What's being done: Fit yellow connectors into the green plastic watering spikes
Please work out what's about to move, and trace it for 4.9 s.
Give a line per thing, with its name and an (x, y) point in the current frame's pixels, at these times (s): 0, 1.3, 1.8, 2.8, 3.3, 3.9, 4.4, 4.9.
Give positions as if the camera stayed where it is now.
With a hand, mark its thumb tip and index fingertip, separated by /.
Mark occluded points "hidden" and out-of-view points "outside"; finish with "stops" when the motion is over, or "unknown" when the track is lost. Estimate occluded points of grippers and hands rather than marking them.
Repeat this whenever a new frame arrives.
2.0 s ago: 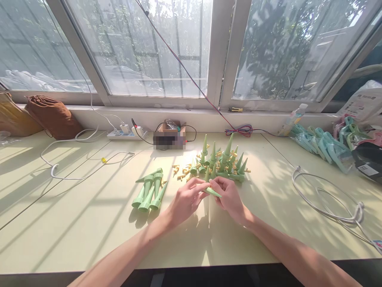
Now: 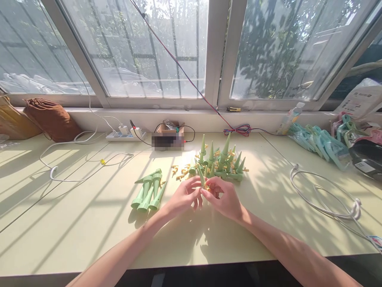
green plastic watering spike: (203, 181) (180, 203) (181, 205) (202, 175) (203, 179) stops
small yellow connector: (207, 188) (187, 198) (188, 200) (208, 180) (209, 183) hidden hidden hidden
small yellow connector: hidden hidden hidden (220, 177) (215, 181) (214, 183) stops
left hand: (206, 188)/(208, 185) (185, 206)/(183, 209) (184, 208)/(182, 213) (206, 182)/(207, 180) (207, 186)/(208, 182) (206, 188)/(210, 181) (206, 188)/(209, 185) (206, 187)/(207, 185)
right hand: (203, 191)/(206, 190) (196, 185)/(192, 188) (197, 191)/(190, 190) (225, 177)/(221, 177) (221, 181)/(219, 182) (217, 185)/(213, 185) (217, 181)/(220, 194) (216, 183)/(215, 188)

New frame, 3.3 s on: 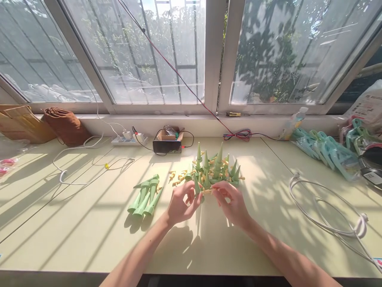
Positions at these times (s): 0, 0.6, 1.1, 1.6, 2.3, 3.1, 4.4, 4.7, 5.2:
right hand: (214, 191)/(212, 191) (210, 194)/(207, 194) (210, 190)/(214, 203) (210, 192)/(209, 197) (210, 192)/(210, 198) (210, 190)/(211, 196) (210, 192)/(212, 199) (212, 190)/(217, 203) (211, 195)/(216, 201)

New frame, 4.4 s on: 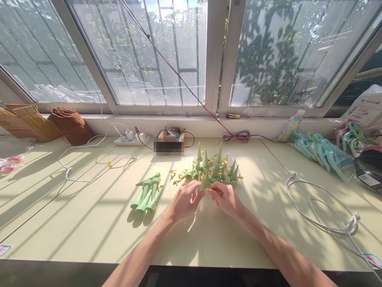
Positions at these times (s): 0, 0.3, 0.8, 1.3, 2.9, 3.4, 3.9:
green plastic watering spike: (203, 186) (203, 186) (204, 186) (205, 188) (212, 190) hidden hidden
green plastic watering spike: (155, 201) (155, 201) (155, 201) (155, 201) hidden (164, 196) (165, 204)
left hand: (202, 193)/(207, 188) (203, 193)/(207, 188) (202, 192)/(207, 188) (202, 192)/(206, 192) (163, 200)/(163, 198) (161, 201)/(164, 203) (170, 207)/(170, 206)

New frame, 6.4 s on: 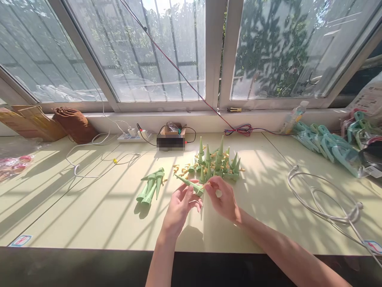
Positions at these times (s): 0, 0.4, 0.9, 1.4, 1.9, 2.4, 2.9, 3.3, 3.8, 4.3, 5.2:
green plastic watering spike: (191, 185) (194, 184) (200, 175) (206, 171) (205, 174) (207, 175) (206, 173) (212, 181) (205, 177) (210, 181) (211, 181)
small yellow connector: (202, 187) (203, 186) (205, 179) (214, 173) (212, 179) (213, 179) (212, 181) (212, 181) (211, 180) hidden hidden
left hand: (197, 185)/(199, 182) (199, 185)/(203, 181) (203, 176)/(208, 175) (208, 177)/(208, 174) (207, 177)/(209, 178) (208, 181)/(212, 182) (208, 180)/(209, 179) (210, 187)/(213, 185) (206, 178)/(208, 178) (208, 185)/(213, 182) (211, 187)/(213, 185)
right hand: (208, 186)/(208, 189) (207, 185)/(207, 186) (210, 177)/(212, 181) (216, 176)/(215, 175) (217, 180)/(214, 181) (216, 179)/(219, 190) (214, 183)/(214, 184) (216, 178)/(226, 191) (214, 181)/(213, 182) (213, 177)/(221, 191) (215, 178)/(222, 189)

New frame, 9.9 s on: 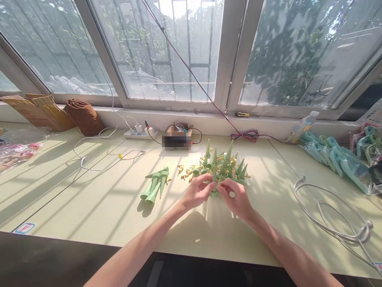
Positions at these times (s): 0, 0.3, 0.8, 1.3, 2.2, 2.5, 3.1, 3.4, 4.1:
green plastic watering spike: (214, 181) (209, 174) (182, 185) (181, 188) (182, 186) (182, 187) (184, 188) (184, 190) (186, 193)
small yellow connector: (219, 185) (215, 181) (188, 185) (186, 188) (187, 188) (187, 188) (191, 190) (190, 191) (190, 193)
small yellow connector: hidden hidden hidden hidden hidden hidden (201, 187) (197, 191) (195, 193)
left hand: (217, 183)/(216, 186) (210, 180)/(209, 181) (183, 189)/(185, 188) (179, 187)/(179, 183) (184, 190)/(183, 186) (185, 190)/(183, 191) (185, 191)/(185, 194) (185, 192)/(186, 195) (187, 195)/(188, 197)
right hand: (219, 187)/(222, 193) (221, 187)/(219, 185) (207, 202)/(204, 204) unknown

